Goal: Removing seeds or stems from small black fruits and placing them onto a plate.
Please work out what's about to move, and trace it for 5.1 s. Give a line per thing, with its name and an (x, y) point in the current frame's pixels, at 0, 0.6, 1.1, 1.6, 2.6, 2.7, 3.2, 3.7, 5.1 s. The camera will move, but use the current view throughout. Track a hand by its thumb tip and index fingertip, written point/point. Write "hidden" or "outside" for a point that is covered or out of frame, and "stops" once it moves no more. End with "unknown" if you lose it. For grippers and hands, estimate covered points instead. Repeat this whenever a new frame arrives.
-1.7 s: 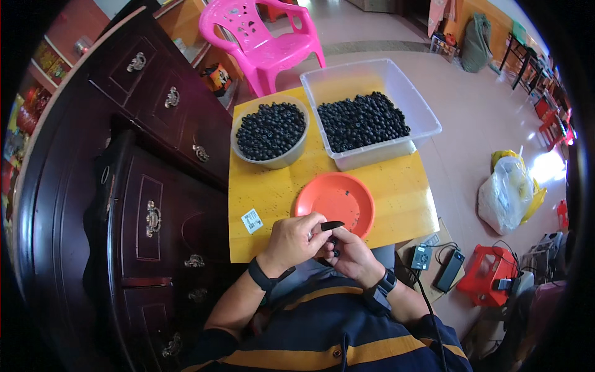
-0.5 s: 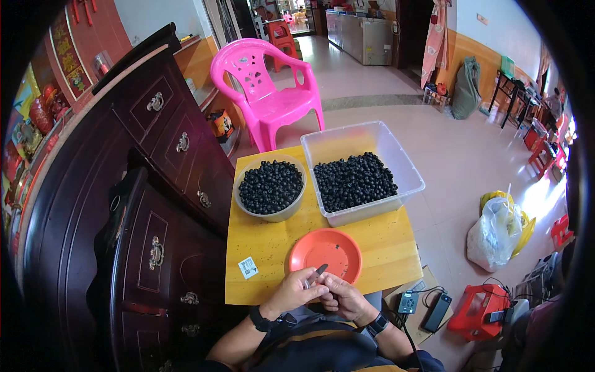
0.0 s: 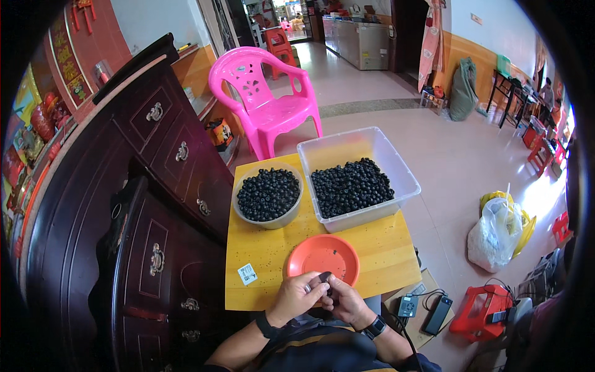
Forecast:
small dark-bladed knife: (319, 279) (327, 290) (321, 289) (317, 278) (320, 284) (317, 282) (267, 216) (328, 292) (314, 283)
left hand: (326, 288)/(328, 277) (324, 286)/(326, 276) (323, 287)/(320, 280) (328, 288)/(312, 284) (329, 291)/(311, 291) (327, 290)/(313, 289) (281, 230)/(270, 214) (326, 296)/(328, 283) (326, 286)/(327, 281)

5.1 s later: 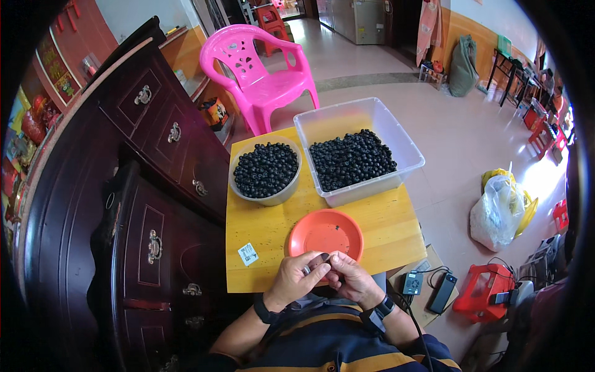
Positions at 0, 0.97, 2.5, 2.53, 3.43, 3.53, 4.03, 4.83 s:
small dark-bladed knife: (316, 261) (321, 268) (325, 260) (325, 260) (318, 254) (292, 220) (335, 273) (340, 267)
left hand: (329, 264)/(329, 259) (327, 267)/(323, 259) (336, 270)/(321, 262) (336, 270)/(321, 262) (319, 258)/(315, 250) (300, 234)/(292, 223) (339, 279)/(337, 268) (340, 270)/(340, 260)

